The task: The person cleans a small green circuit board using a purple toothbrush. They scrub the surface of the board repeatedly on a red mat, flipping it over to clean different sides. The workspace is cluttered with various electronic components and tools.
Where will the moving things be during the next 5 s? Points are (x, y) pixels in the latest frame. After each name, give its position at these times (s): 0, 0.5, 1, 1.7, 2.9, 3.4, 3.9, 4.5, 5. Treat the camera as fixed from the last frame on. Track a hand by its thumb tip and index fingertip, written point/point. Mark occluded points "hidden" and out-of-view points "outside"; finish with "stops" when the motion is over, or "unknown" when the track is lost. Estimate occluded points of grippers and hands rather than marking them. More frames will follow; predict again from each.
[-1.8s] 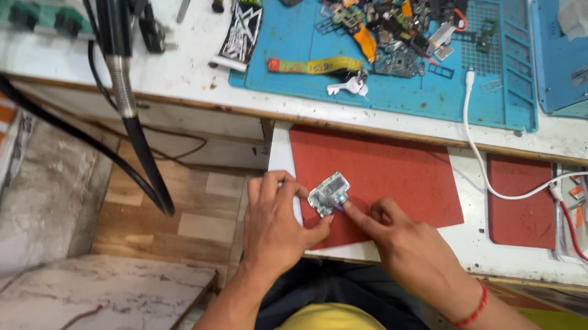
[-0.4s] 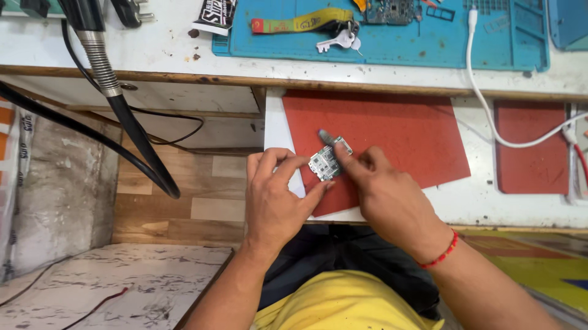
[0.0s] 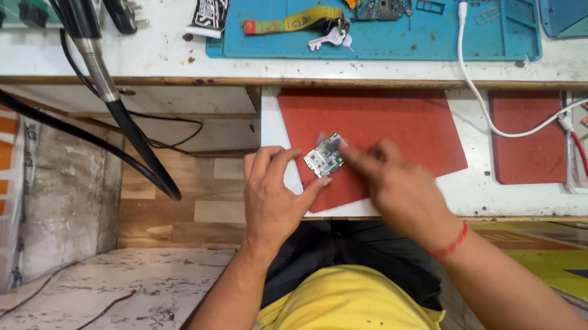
purple toothbrush: (342, 150) (345, 141) (348, 157) (338, 169) (341, 169) (348, 153) (345, 139) (335, 163) (332, 169)
left hand: (327, 182)/(300, 153) (324, 184)/(302, 163) (322, 183)/(302, 161) (326, 184)/(303, 159) (327, 184)/(307, 161) (329, 183)/(310, 161) (332, 182)/(308, 162) (329, 179)/(308, 156) (332, 177)/(302, 157)
right hand: (380, 178)/(345, 143) (376, 167)/(351, 135) (380, 186)/(351, 150) (381, 189)/(340, 167) (390, 178)/(337, 166) (392, 159)/(341, 147) (388, 152)/(347, 132) (381, 175)/(334, 159) (364, 196)/(335, 165)

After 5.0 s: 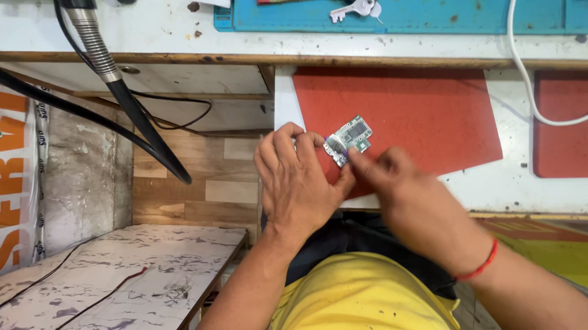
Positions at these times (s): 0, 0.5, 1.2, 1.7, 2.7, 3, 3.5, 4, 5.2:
small green circuit board: (348, 140) (349, 141) (349, 142) (348, 138) (364, 129) (358, 132) stops
purple toothbrush: (348, 155) (363, 133) (362, 160) (361, 150) (354, 140) (365, 150) (367, 151) (384, 150) (344, 147)
left hand: (348, 164)/(316, 141) (349, 168)/(318, 142) (348, 170)/(326, 143) (344, 166)/(323, 141) (349, 157)/(330, 125) (346, 157)/(331, 123) (350, 159)/(332, 129) (347, 157)/(331, 129) (328, 180)/(341, 146)
right hand: (383, 185)/(351, 151) (398, 168)/(370, 131) (402, 191)/(367, 152) (404, 180)/(367, 145) (399, 173)/(366, 135) (402, 183)/(373, 145) (411, 184)/(377, 146) (406, 178)/(389, 143) (379, 148)/(368, 113)

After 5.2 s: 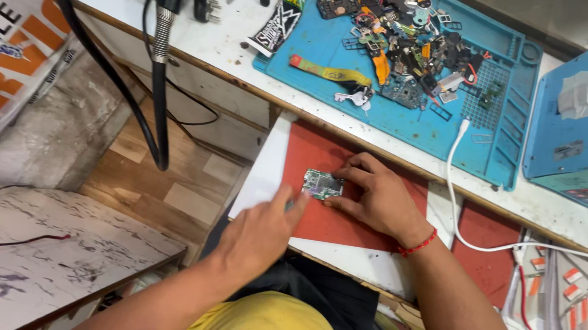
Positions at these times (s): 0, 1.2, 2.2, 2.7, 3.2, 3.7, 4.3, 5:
purple toothbrush: (305, 193) (309, 200) (305, 193) (303, 194) (295, 186) (293, 180) stops
left hand: (281, 215)/(303, 192) (279, 215)/(303, 197) (282, 214)/(306, 195) (274, 217)/(301, 194) (263, 216)/(296, 198) (263, 206)/(289, 185) (265, 210)/(294, 192) (263, 207)/(294, 188)
right hand: (333, 207)/(335, 175) (342, 197)/(339, 176) (340, 203)/(342, 179) (340, 200)/(343, 177) (339, 203)/(340, 177) (333, 206)/(334, 176) stops

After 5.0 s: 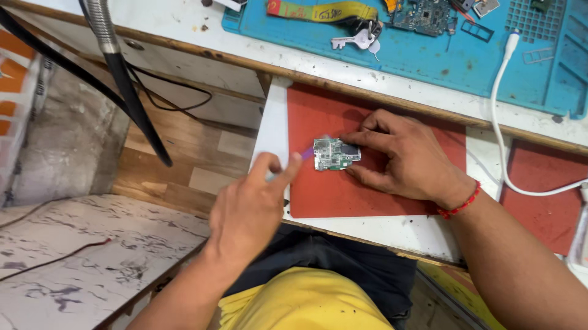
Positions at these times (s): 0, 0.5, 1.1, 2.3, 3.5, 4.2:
purple toothbrush: (304, 156) (294, 155) (328, 173) (328, 154) (310, 157) (317, 170)
left hand: (276, 190)/(305, 164) (269, 199)/(293, 168) (296, 194)/(321, 172) (289, 155)/(323, 153) (271, 167)/(304, 161) (271, 179)/(312, 165)
right hand: (354, 173)/(345, 139) (359, 170)/(345, 141) (362, 166)/(354, 142) (360, 166)/(356, 141) (364, 169)/(358, 143) (362, 162)/(353, 138)

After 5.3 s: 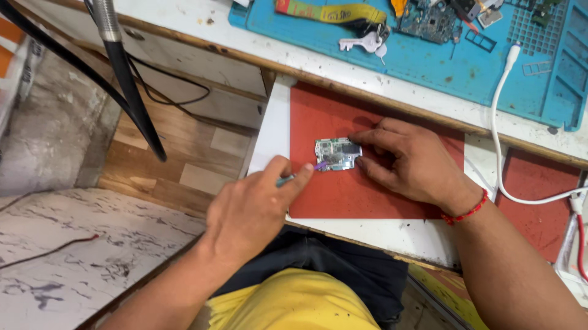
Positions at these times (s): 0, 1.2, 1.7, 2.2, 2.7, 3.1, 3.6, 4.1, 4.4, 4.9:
purple toothbrush: (317, 168) (313, 159) (307, 146) (308, 164) (325, 177) (311, 155) (319, 171) (441, 195) (433, 149) (363, 164)
left hand: (276, 181)/(310, 167) (284, 189)/(314, 173) (275, 179)/(306, 160) (277, 187)/(304, 165) (281, 194)/(317, 170) (279, 197)/(310, 167) (310, 189)/(320, 169) (347, 219)/(344, 203) (334, 182)/(321, 147) (335, 185)/(324, 148)
right hand: (363, 164)/(356, 140) (364, 164)/(356, 140) (363, 166)/(354, 140) (363, 167)/(354, 144) (368, 164)/(358, 139) (369, 167)/(360, 142) (365, 163)/(361, 134) (446, 192)/(431, 175) (418, 180)/(443, 137) (365, 193)/(367, 160)

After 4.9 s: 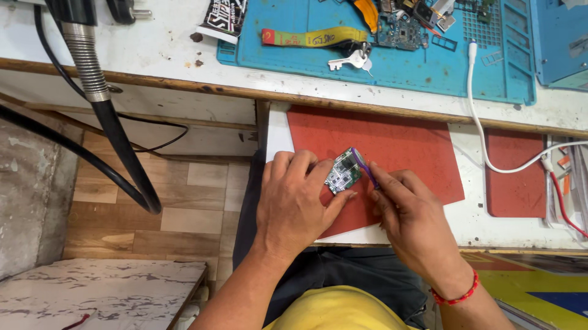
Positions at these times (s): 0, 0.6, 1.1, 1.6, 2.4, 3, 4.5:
purple toothbrush: (367, 171) (356, 175) (347, 173) (357, 170) (348, 178) (347, 177) (354, 175)
left hand: (349, 197)/(331, 164) (344, 200)/(328, 170) (340, 196)/(325, 171) (340, 199)/(317, 180) (341, 200)/(320, 176) (341, 197)/(320, 175) (334, 195)/(320, 168)
right hand: (377, 197)/(370, 166) (378, 211)/(354, 173) (381, 211)/(352, 172) (387, 204)/(359, 167) (381, 212)/(352, 175) (374, 206)/(350, 172) (385, 207)/(358, 169)

